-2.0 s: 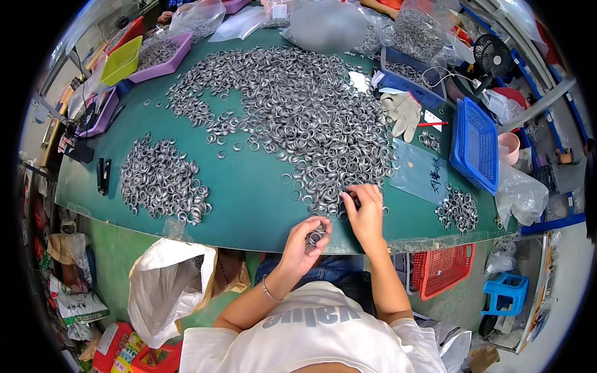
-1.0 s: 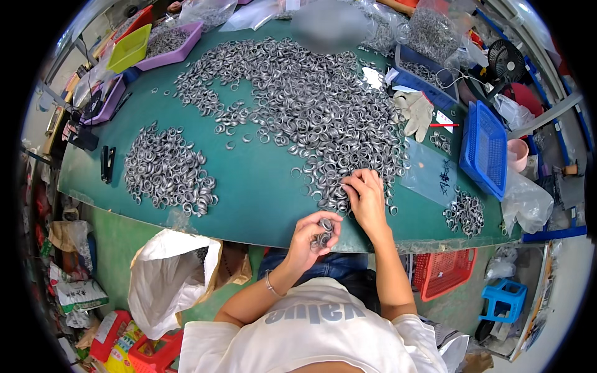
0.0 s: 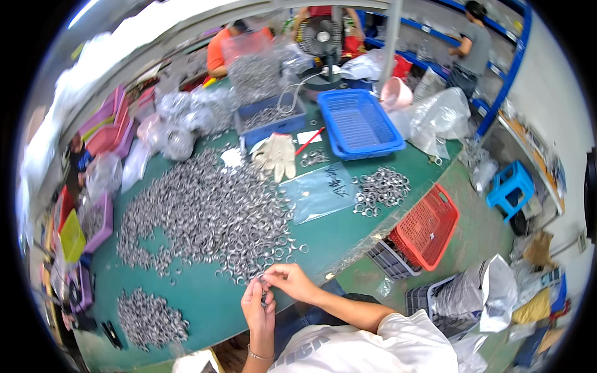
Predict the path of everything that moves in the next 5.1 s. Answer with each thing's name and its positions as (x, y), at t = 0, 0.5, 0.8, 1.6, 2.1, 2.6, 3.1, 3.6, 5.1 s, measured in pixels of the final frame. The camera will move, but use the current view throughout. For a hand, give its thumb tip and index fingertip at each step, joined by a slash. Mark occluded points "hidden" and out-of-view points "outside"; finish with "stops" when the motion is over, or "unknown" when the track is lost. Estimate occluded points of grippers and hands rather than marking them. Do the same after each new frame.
bunch of silver metal rings: (264, 297) (273, 298) (278, 299) (270, 304) (282, 313) (268, 304) (258, 304) (254, 305) (232, 307)
silver metal ring: hidden hidden hidden hidden (279, 253) (276, 277) hidden hidden hidden
left hand: (255, 283)/(261, 279) (256, 281)/(269, 284) (266, 283)/(273, 281) (258, 289)/(266, 283) (270, 297)/(276, 293) (269, 288)/(273, 278) (256, 288)/(265, 285) (252, 290)/(262, 285) (239, 293)/(247, 288)
right hand: (265, 276)/(263, 280) (281, 284)/(280, 281) (291, 281)/(289, 278) (275, 267)/(271, 262) (280, 254)/(281, 254) (283, 274)/(278, 277) (274, 286)/(267, 284) (274, 281)/(275, 277) (276, 271)/(273, 265)

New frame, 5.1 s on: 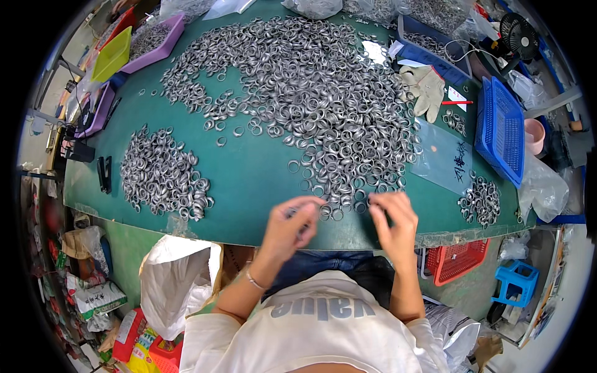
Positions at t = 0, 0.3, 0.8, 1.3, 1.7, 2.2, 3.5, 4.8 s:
bunch of silver metal rings: (297, 220) (215, 186) stops
bunch of silver metal rings: hidden hidden hidden hidden hidden hidden (313, 236) (330, 233)
left hand: (312, 205)/(323, 202) (225, 178)/(223, 169) (234, 179)/(229, 166) (308, 234)/(314, 209) (315, 229)/(329, 219) (323, 224)/(334, 219) (316, 218)/(325, 223) (328, 220)/(340, 228)
right hand: (373, 208)/(374, 199) (377, 182)/(379, 177) (378, 192)/(381, 188) (347, 223)/(347, 219) (343, 207)/(343, 197) (331, 234)/(331, 228) (350, 201)/(355, 192) (354, 226)/(356, 218)

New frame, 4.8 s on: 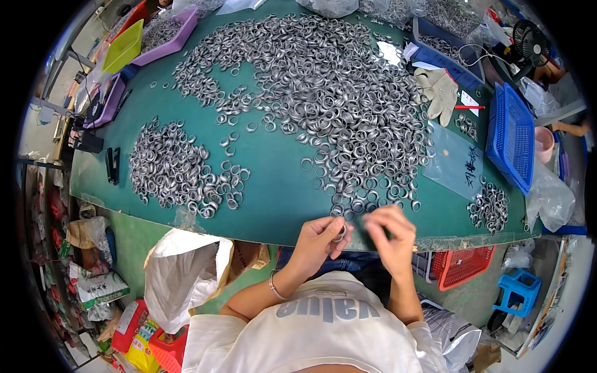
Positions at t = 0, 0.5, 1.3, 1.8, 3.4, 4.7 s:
bunch of silver metal rings: (340, 233) (335, 241) (343, 244) (343, 245) (347, 241) (342, 234)
silver metal ring: hidden (363, 215) (374, 241) (375, 245) (462, 65) hidden
left hand: (339, 220)/(350, 228) (340, 223)/(350, 213) (367, 248)/(375, 228) (367, 250)/(375, 233) (359, 227)/(368, 221) (344, 221)/(355, 213)
right hand: (365, 226)/(367, 219) (365, 215)/(371, 212) (376, 242)/(382, 234) (378, 248)/(385, 239) (465, 75)/(461, 71) (388, 167)/(392, 165)

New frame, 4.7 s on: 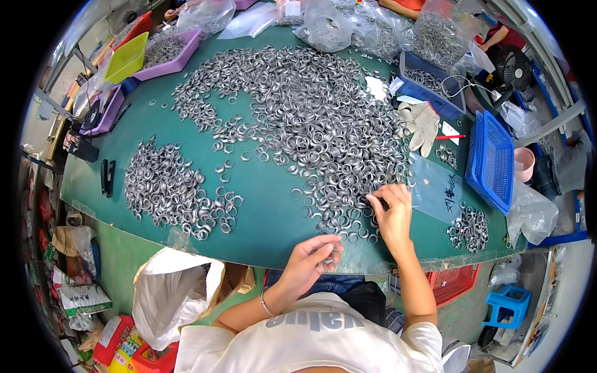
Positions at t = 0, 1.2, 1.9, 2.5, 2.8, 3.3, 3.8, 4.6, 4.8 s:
bunch of silver metal rings: (328, 258) (329, 262) (334, 260) (327, 257) (326, 246) (325, 247) (341, 259) (335, 248) (331, 246)
silver metal ring: hidden hidden hidden (367, 208) (358, 224) (350, 231) (344, 234) hidden hidden
left hand: (331, 246)/(341, 239) (335, 245)/(346, 251) (341, 239)/(350, 236) (334, 237)/(346, 236) (325, 224)/(341, 222) (325, 223)/(334, 222) (346, 236)/(358, 238) (339, 228)/(351, 231) (336, 227)/(348, 227)
right hand: (372, 197)/(375, 195) (366, 214)/(372, 213) (348, 247)/(349, 244) (373, 206)/(369, 207) (367, 224)/(359, 224) (354, 237)/(355, 234) (345, 240)/(349, 237) (351, 241)/(351, 236) (369, 194)/(369, 188)

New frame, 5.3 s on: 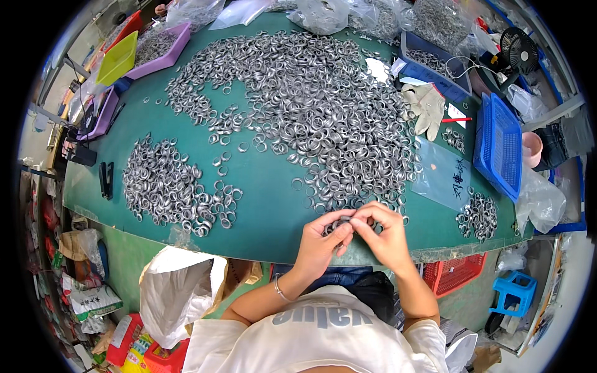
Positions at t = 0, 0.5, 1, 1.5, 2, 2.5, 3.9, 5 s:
bunch of silver metal rings: (334, 230) (335, 243) (336, 237) (334, 236) (333, 240) (334, 240) (335, 240) (330, 241)
silver metal ring: hidden (363, 167) (356, 222) (350, 228) (361, 224) (358, 229) hidden hidden
left hand: (347, 224)/(352, 213) (344, 224)/(359, 210) (337, 216)/(358, 213) (327, 211)/(354, 212) (318, 211)/(356, 216) (318, 212)/(357, 220) (336, 213)/(350, 210) (340, 220)/(346, 213)
right hand: (358, 218)/(358, 216) (364, 170)/(369, 168) (360, 229)/(361, 222) (357, 239)/(357, 230) (370, 229)/(362, 225) (361, 236)/(358, 230) (349, 230)/(352, 222) (367, 178)/(369, 177)

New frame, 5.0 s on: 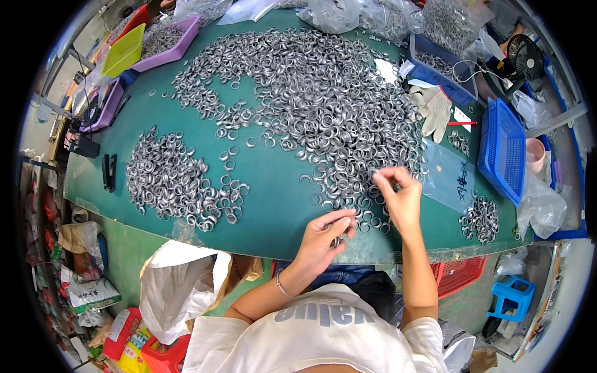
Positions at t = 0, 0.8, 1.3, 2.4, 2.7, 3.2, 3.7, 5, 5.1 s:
bunch of silver metal rings: (337, 239) (335, 231) (332, 229) (336, 228) (335, 230) (335, 230) (341, 229) (242, 194) (240, 191)
silver metal ring: (374, 173) (348, 215) hidden hidden hidden hidden hidden hidden hidden
silver metal ring: hidden hidden (361, 171) (357, 202) (341, 215) hidden hidden hidden hidden
silver metal ring: hidden hidden hidden hidden hidden (378, 152) (368, 200) hidden hidden
left hand: (347, 219)/(354, 211) (343, 217)/(351, 205) (333, 209)/(342, 202) (338, 210)/(348, 204) (335, 211)/(347, 205) (338, 216)/(345, 209) (342, 215)/(350, 207) (253, 204)/(255, 191) (252, 204)/(253, 191)
right hand: (375, 178)/(377, 177) (357, 219)/(358, 207) (362, 181)/(365, 176) (365, 197)/(361, 195) (349, 218)/(351, 213) (378, 160)/(378, 157) (374, 206)/(369, 202) (345, 195)/(349, 169) (334, 204)/(336, 178)

